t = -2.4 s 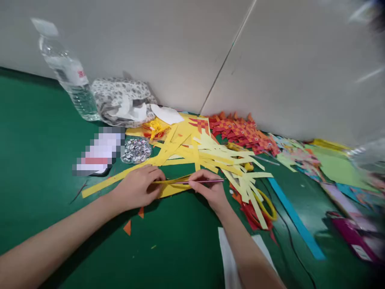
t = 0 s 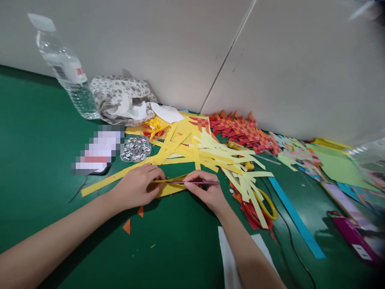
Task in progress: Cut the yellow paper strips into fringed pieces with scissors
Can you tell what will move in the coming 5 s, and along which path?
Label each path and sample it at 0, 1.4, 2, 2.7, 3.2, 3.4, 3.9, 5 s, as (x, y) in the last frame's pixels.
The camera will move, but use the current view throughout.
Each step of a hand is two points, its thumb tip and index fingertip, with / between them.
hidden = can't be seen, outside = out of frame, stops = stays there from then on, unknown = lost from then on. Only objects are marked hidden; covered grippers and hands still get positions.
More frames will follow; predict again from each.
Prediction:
purple craft knife: (199, 183) (207, 178) (221, 170) (203, 177) (208, 176) (191, 180) (187, 184) (200, 175)
left hand: (158, 184)/(163, 183) (159, 183)/(163, 182) (162, 190)/(159, 181) (161, 179)/(161, 179) (162, 185)/(170, 182) stops
right hand: (185, 184)/(185, 184) (193, 178)/(194, 180) (210, 164)/(210, 167) (191, 178)/(191, 180) (200, 169)/(193, 160) (181, 183)/(173, 180) (177, 188)/(172, 182) (192, 177)/(194, 185)

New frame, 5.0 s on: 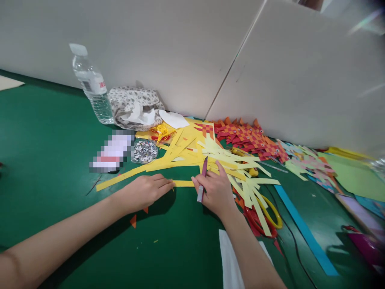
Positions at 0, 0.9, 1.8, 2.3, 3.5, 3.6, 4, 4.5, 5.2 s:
purple craft knife: (203, 178) (205, 180) (197, 175) (218, 173) (202, 175) (207, 174) (218, 172) (230, 173) (203, 173)
left hand: (160, 189)/(175, 186) (164, 177)/(168, 177) stops
right hand: (195, 180)/(197, 187) (196, 175)/(199, 180) (187, 173)/(190, 177) (208, 168)/(213, 174) (193, 172)/(196, 177) (199, 170)/(202, 176) (211, 168)/(215, 175) (224, 168)/(228, 174) (195, 171)/(197, 176)

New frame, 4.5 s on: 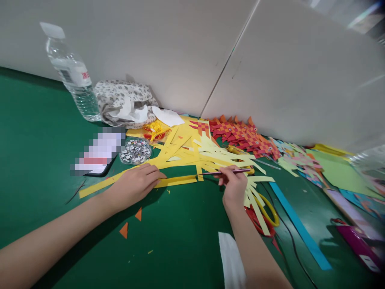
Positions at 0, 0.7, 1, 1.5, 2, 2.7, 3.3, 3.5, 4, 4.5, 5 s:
purple craft knife: (227, 172) (199, 174) (213, 172) (225, 170) (217, 175) (203, 174) (228, 172) (220, 176) (197, 178) (212, 172) (204, 176)
right hand: (221, 167)/(225, 173) (192, 172)/(194, 177) (205, 169)/(208, 174) (217, 166)/(220, 172) (206, 170)/(209, 177) (194, 171)/(198, 177) (219, 166)/(222, 173) (209, 171)/(212, 176) (188, 177)/(189, 179) (204, 168)/(206, 174) (195, 173)/(198, 177)

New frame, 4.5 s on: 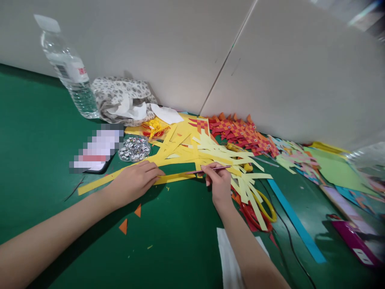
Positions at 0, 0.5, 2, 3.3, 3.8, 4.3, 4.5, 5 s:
purple craft knife: (211, 169) (203, 173) (197, 174) (199, 173) (205, 172) stops
right hand: (203, 165)/(205, 171) (194, 171)/(197, 175) (188, 174)/(189, 176) (189, 172)/(191, 175) (194, 170)/(198, 174) (199, 167)/(204, 173) (196, 170)/(200, 174) (197, 170)/(201, 174)

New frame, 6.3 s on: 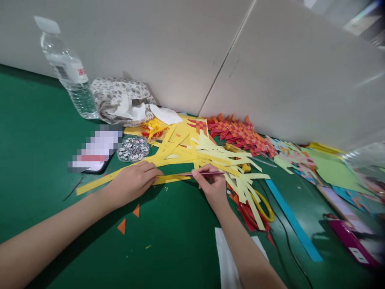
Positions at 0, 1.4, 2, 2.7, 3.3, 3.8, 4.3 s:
purple craft knife: (203, 173) (217, 171) (209, 171) (206, 171) (211, 171) (203, 172) (203, 172)
right hand: (194, 171)/(197, 176) (207, 167)/(210, 172) (199, 168)/(202, 173) (196, 169)/(200, 174) (202, 167)/(206, 173) (194, 170)/(198, 175) (195, 170)/(199, 175)

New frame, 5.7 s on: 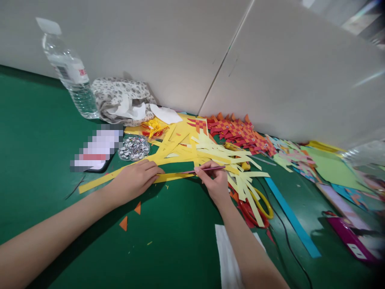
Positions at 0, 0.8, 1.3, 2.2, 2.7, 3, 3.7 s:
purple craft knife: (206, 170) (215, 168) (219, 168) (215, 170) (199, 173) (206, 171) (196, 174)
left hand: (158, 176)/(161, 176) (159, 176)/(161, 176) (158, 176)/(162, 176) (153, 180)/(159, 174) (156, 177)/(161, 174) (151, 182)/(161, 173) (154, 177)/(165, 173)
right hand: (196, 169)/(200, 173) (205, 165)/(209, 170) (209, 163)/(213, 170) (206, 166)/(209, 173) (187, 174)/(191, 177) (197, 168)/(201, 174) (183, 174)/(187, 177)

